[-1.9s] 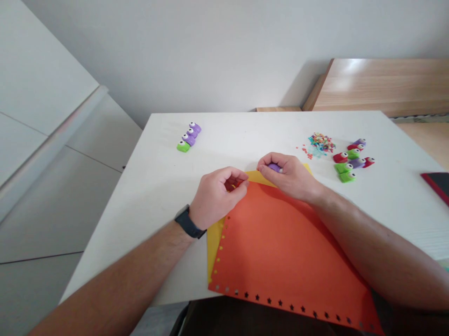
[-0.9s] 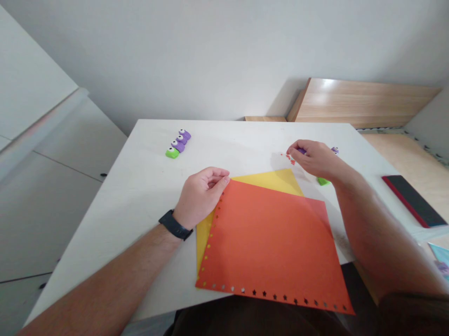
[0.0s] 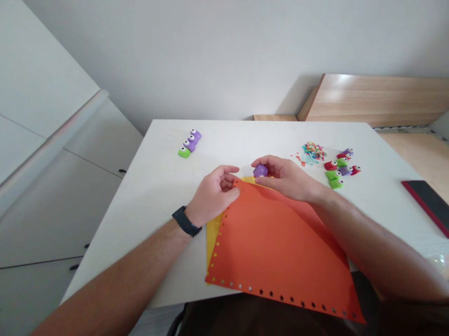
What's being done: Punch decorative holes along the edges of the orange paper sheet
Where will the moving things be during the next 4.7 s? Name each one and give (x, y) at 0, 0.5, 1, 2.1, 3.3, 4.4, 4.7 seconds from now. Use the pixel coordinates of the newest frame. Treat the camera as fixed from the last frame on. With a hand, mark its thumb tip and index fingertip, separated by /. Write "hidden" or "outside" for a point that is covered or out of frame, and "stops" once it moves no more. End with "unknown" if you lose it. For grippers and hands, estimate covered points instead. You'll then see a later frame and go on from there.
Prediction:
purple craft punch: (260, 172) (251, 176) (251, 176) (250, 181) (250, 184) stops
right hand: (257, 180)/(252, 168) (248, 185)/(245, 173) (249, 183)/(244, 170) (247, 188)/(243, 177) (248, 192)/(243, 182) (247, 193)/(242, 185) (247, 193)/(242, 187)

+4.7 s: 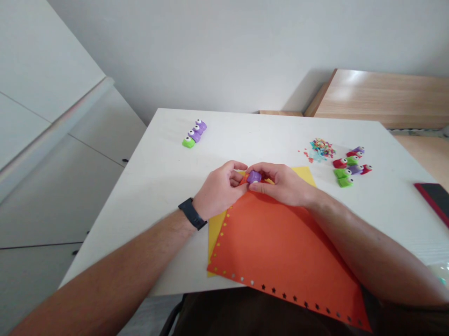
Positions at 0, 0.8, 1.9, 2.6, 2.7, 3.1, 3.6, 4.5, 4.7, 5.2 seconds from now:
purple craft punch: (254, 177) (255, 178) (261, 176) (260, 178) (260, 178) (260, 177) (260, 178) (265, 175) stops
left hand: (254, 186)/(249, 171) (257, 187)/(249, 173) (253, 184)/(250, 174) (254, 183)/(251, 176) (253, 184)/(250, 177) (253, 184)/(251, 177) (254, 185)/(251, 177) (254, 183)/(252, 180) stops
right hand: (253, 186)/(248, 180) (252, 186)/(249, 181) (259, 185)/(254, 178) (258, 186)/(253, 179) (258, 186)/(253, 179) (258, 186)/(253, 180) (258, 186)/(254, 181) (263, 184)/(258, 176) (263, 186)/(259, 179) (263, 186)/(259, 180)

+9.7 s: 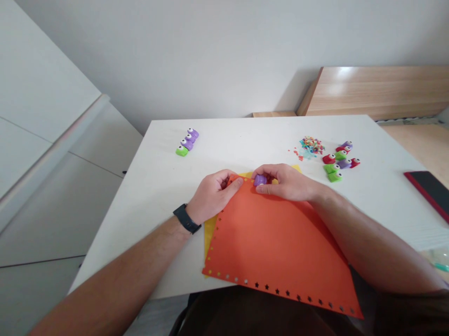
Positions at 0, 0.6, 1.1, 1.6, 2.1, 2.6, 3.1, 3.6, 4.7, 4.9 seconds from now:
orange paper sheet: (276, 239) (275, 239) (274, 239) (273, 238) (272, 238) (272, 237) (269, 234) stops
left hand: (244, 180)/(243, 184) (244, 180)/(242, 185) (244, 180)/(242, 185) (244, 180)/(242, 185) (243, 179)/(242, 185) (243, 179)/(241, 183) (237, 174)/(236, 181) stops

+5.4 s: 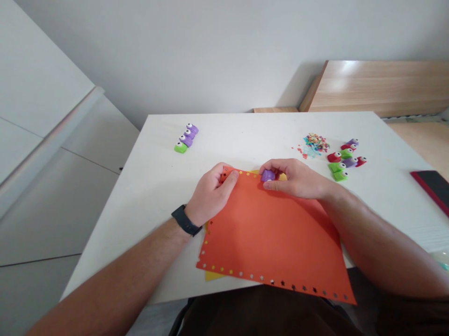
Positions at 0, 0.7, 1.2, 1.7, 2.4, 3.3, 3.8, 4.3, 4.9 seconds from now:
purple craft punch: (267, 175) (268, 176) (268, 177) (268, 178) (267, 177) (270, 172) (274, 157) (279, 149) (295, 142)
right hand: (265, 186)/(263, 181) (266, 187)/(263, 182) (266, 187)/(263, 182) (266, 186)/(263, 182) (264, 185)/(262, 181) (267, 181)/(263, 175) (272, 157)/(268, 155) (283, 142)/(275, 151) (298, 130)/(290, 147)

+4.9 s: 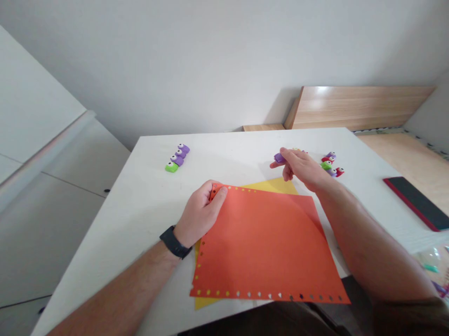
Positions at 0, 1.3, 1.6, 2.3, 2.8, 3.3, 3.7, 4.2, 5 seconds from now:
purple craft punch: (279, 158) (285, 165) (285, 163) (287, 158) (292, 158) (293, 161) (295, 160) (296, 160) (300, 155)
right hand: (280, 148)/(276, 162) (283, 155)/(287, 167) (284, 155)/(287, 166) (286, 155)/(287, 161) (288, 164)/(285, 160) (285, 166)/(288, 164) (290, 167)/(291, 162) (290, 166)/(293, 160) (292, 161)/(293, 158)

